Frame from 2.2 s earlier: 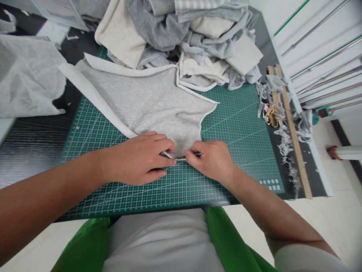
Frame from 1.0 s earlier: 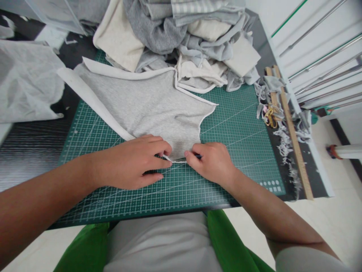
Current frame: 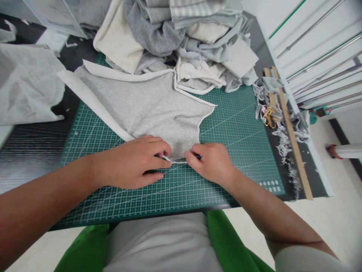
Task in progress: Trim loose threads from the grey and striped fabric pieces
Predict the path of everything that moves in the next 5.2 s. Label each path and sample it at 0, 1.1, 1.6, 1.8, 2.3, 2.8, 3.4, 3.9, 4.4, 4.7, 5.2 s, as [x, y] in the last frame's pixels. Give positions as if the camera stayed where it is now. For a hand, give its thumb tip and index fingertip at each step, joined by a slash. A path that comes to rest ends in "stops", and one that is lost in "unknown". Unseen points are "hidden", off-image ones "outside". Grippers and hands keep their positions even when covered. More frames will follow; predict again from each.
grey fabric piece with curled white edges: [147, 110] [147, 110] [148, 110] [148, 110] [147, 110] [147, 109] [142, 99] [146, 104] [146, 108] [146, 105] [146, 110]
blue thread snips: [188, 159] [199, 146] [185, 151] [186, 152] [188, 152] [190, 143] [190, 113] [195, 144] [201, 146] [201, 143] [201, 154]
left hand: [162, 174]/[171, 168] [163, 173]/[172, 167] [162, 174]/[171, 167] [162, 174]/[172, 167] [162, 172]/[167, 169] [163, 170]/[154, 170] [156, 131]/[161, 129] [161, 152]/[167, 147] [161, 152]/[169, 146] [158, 145]/[163, 143] [165, 157]/[164, 155]
right hand: [187, 152]/[196, 160] [200, 136]/[216, 152] [183, 141]/[193, 155] [185, 142]/[193, 156] [186, 143]/[195, 155] [189, 134]/[197, 146] [194, 108]/[191, 119] [193, 144]/[190, 143] [209, 141]/[206, 142] [208, 140]/[204, 140] [206, 154]/[201, 154]

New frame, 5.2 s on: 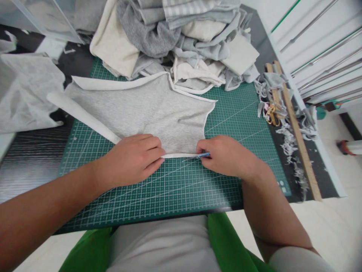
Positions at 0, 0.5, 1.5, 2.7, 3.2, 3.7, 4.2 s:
blue thread snips: [201, 156] [187, 161] [184, 180] [188, 169] [190, 175] [191, 179] [192, 181]
left hand: [163, 160]/[162, 158] [163, 159]/[165, 163] [162, 164]/[166, 170] [162, 173]/[158, 181] [163, 181]/[174, 176] [163, 184]/[172, 181] [163, 185]/[172, 181]
right hand: [205, 156]/[201, 156] [189, 158]/[183, 153] [191, 171]/[191, 174] [192, 169]/[180, 174] [195, 172]/[180, 177] [198, 173]/[180, 179] [198, 175]/[182, 181]

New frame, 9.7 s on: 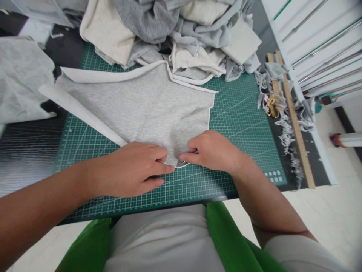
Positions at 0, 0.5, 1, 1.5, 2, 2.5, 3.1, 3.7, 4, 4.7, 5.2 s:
grey fabric piece with curled white edges: [140, 107] [139, 107] [140, 109] [140, 108] [140, 107] [141, 107] [140, 106] [139, 102] [140, 101] [147, 99] [147, 99]
blue thread snips: [186, 159] [187, 160] [187, 158] [186, 158] [187, 158] [187, 158] [187, 157] [186, 145] [194, 137] [163, 159] [171, 153]
left hand: [162, 180]/[173, 172] [162, 179]/[172, 173] [161, 179]/[173, 173] [162, 178]/[173, 172] [161, 177]/[173, 171] [162, 177]/[173, 172] [162, 177]/[172, 172] [165, 157]/[166, 155] [164, 152]/[160, 157] [167, 152]/[173, 159] [167, 150]/[165, 161]
right hand: [182, 156]/[196, 157] [182, 155]/[198, 157] [181, 154]/[198, 157] [181, 154]/[197, 156] [181, 154]/[196, 156] [181, 153]/[196, 156] [181, 152]/[197, 156] [184, 137]/[201, 148] [194, 127]/[206, 143] [170, 176]/[164, 137] [168, 168]/[159, 148]

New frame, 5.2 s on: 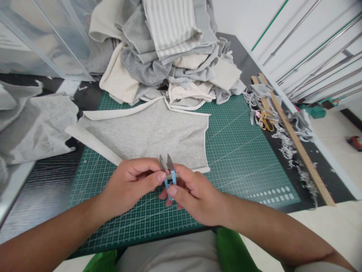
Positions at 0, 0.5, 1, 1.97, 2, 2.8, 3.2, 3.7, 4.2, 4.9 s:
blue thread snips: [170, 178] [171, 196] [170, 190] [161, 165] [161, 165] [159, 165] [159, 166] [164, 165] [164, 165] [165, 168]
left hand: [166, 176]/[165, 187] [173, 187]/[165, 199] [177, 205]/[173, 209] [154, 165]/[151, 175] [155, 165]/[150, 175] [154, 165]/[153, 174] [154, 167]/[151, 180] [160, 176]/[159, 181] [159, 176]/[163, 175] [161, 177]/[152, 187]
right hand: [168, 193]/[160, 173] [173, 186]/[175, 186] [180, 187]/[182, 183] [180, 170]/[183, 175] [180, 170]/[182, 176] [181, 169]/[182, 175] [187, 164]/[184, 176] [191, 153]/[190, 162] [191, 153]/[189, 162] [181, 165]/[187, 160]

